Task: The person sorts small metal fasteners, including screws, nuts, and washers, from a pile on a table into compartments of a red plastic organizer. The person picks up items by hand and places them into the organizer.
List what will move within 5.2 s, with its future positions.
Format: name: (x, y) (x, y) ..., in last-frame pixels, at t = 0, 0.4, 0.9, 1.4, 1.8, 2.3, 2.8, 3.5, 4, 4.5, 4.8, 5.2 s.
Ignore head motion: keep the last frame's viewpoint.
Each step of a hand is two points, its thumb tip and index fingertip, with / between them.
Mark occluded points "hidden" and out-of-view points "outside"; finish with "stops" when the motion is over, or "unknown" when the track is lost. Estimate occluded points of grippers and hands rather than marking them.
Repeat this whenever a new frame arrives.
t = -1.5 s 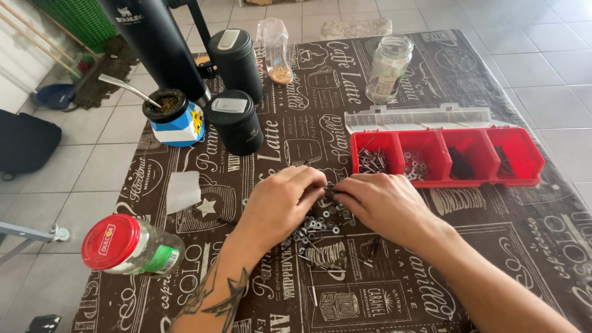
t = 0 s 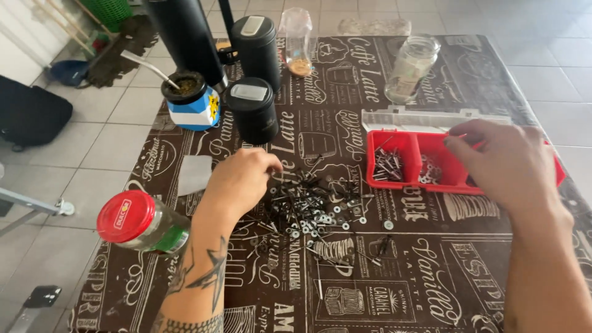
dark screw: hidden hidden hidden (342, 189) (351, 188) (546, 117) hidden hidden hidden hidden hidden hidden
left hand: (263, 174)/(280, 173) (278, 187)/(290, 189) (282, 187)/(284, 192) (335, 196)/(339, 188) (348, 193)/(356, 191) (318, 167)/(319, 163) (294, 150)/(297, 148) (278, 202)/(273, 197) (276, 184)/(279, 192) (301, 195)/(302, 198) (308, 192)/(306, 193) (342, 191)/(349, 184)
right hand: (453, 138)/(447, 138) (391, 164)/(394, 159) (371, 184)/(369, 174) (355, 193)/(354, 189) (349, 195)/(349, 186) (554, 128)/(543, 123) (519, 111)/(521, 150) (365, 178)/(398, 193) (361, 186)/(378, 188) (360, 193)/(371, 192) (357, 196)/(364, 189) (353, 191)/(353, 189)

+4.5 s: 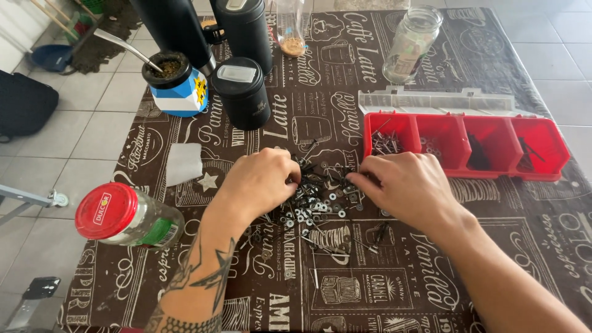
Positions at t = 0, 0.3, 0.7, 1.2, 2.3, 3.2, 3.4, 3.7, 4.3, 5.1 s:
left hand: (294, 182)/(295, 185) (301, 179)/(299, 180) (335, 177)/(343, 170) (341, 177)/(351, 171) (312, 165)/(314, 161) (304, 176)/(305, 160) (308, 174)/(311, 174) (315, 183)/(314, 178) (279, 157)/(296, 158) (261, 181)/(272, 189)
right hand: (355, 179)/(366, 177) (352, 182)/(359, 175) (347, 177)/(347, 175) (348, 177)/(350, 177) (437, 110)/(460, 162) (371, 159)/(385, 161) (369, 165)/(382, 167) (366, 169)/(376, 170) (361, 174)/(368, 172) (361, 174)/(367, 172)

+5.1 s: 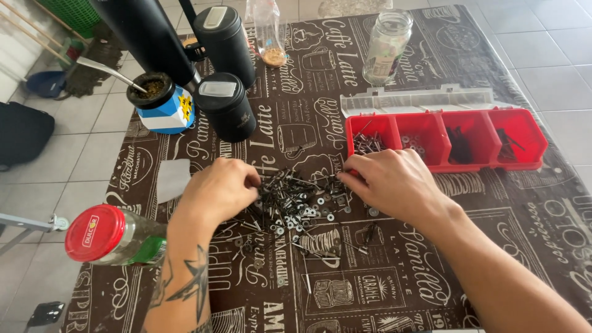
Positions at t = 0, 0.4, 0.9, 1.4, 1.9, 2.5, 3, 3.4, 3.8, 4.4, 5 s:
small black screw: hidden hidden hidden (307, 170) (326, 177) hidden hidden hidden hidden hidden hidden
left hand: (249, 191)/(261, 198) (259, 179)/(263, 186) (281, 190)/(278, 197) (305, 177)/(306, 175) (326, 178)/(326, 172) (312, 170)/(312, 159) (283, 151)/(286, 154) (282, 151)/(282, 154) (285, 159)/(286, 163) (299, 175)/(304, 177) (311, 181)/(314, 179)
right hand: (346, 177)/(352, 175) (345, 179)/(352, 176) (345, 182)/(351, 179) (341, 184)/(345, 175) (332, 185)/(331, 182) (410, 145)/(416, 142) (465, 106)/(463, 109) (338, 185)/(333, 175) (309, 212)/(302, 208) (319, 203)/(320, 200) (358, 154)/(353, 150)

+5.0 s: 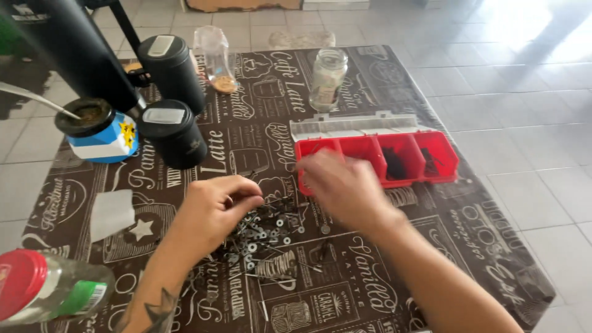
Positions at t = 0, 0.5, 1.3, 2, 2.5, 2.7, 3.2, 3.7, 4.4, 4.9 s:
small black screw: hidden hidden hidden (267, 200) (384, 124) hidden hidden hidden hidden hidden
left hand: (263, 200)/(266, 199) (265, 249)/(261, 248) (243, 195)/(251, 194) (261, 205)/(269, 198) (254, 191)/(259, 185) (241, 182)/(247, 178) (205, 184)/(210, 182) (222, 193)/(232, 191) (190, 213)/(197, 212) (196, 218)/(204, 231)
right hand: (307, 172)/(301, 169) (282, 210)/(282, 209) (269, 224)/(262, 230) (278, 208)/(274, 196) (385, 126)/(380, 122) (389, 141)/(385, 150) (372, 132)/(372, 137) (302, 195)/(303, 177) (300, 197)/(300, 170) (305, 200)/(304, 184)

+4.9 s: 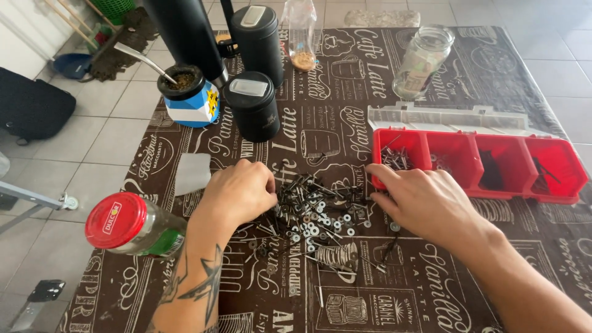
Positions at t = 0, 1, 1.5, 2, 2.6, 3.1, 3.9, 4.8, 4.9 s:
left hand: (266, 194)/(271, 208) (351, 196)/(354, 195) (338, 189)/(333, 189) (297, 157)/(292, 160) (286, 193)/(279, 192) (311, 173)/(308, 174) (346, 191)/(349, 180) (322, 187)/(322, 183) (328, 204)/(328, 203)
right hand: (378, 196)/(378, 178) (356, 201)/(355, 194) (482, 146)/(495, 164) (491, 132)/(491, 132) (443, 136)/(480, 176) (403, 164)/(441, 201) (449, 153)/(454, 154) (396, 173)/(401, 173) (373, 196)/(376, 196)

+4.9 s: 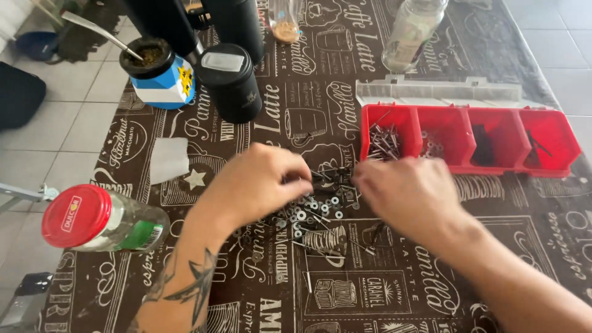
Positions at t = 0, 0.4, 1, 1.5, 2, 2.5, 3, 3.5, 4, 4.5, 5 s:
long dark screw: hidden hidden hidden (349, 182) (348, 179) (350, 177) (345, 186) (458, 125) hidden hidden hidden
left hand: (312, 188)/(312, 187) (322, 203)/(322, 202) (313, 197)/(317, 200) (350, 192)/(347, 176) (350, 187)/(354, 177) (344, 187)/(353, 176) (347, 193)/(342, 185) (334, 171)/(330, 170) (309, 153)/(305, 153) (233, 163)/(235, 161) (235, 180)/(241, 189)
right hand: (360, 178)/(363, 177) (352, 190)/(358, 186) (352, 189)/(355, 187) (343, 192)/(348, 175) (352, 183)/(350, 174) (355, 181)/(350, 170) (349, 192)/(346, 182) (469, 121)/(461, 123) (538, 106)/outside (372, 167)/(411, 175) (354, 191)/(385, 185)

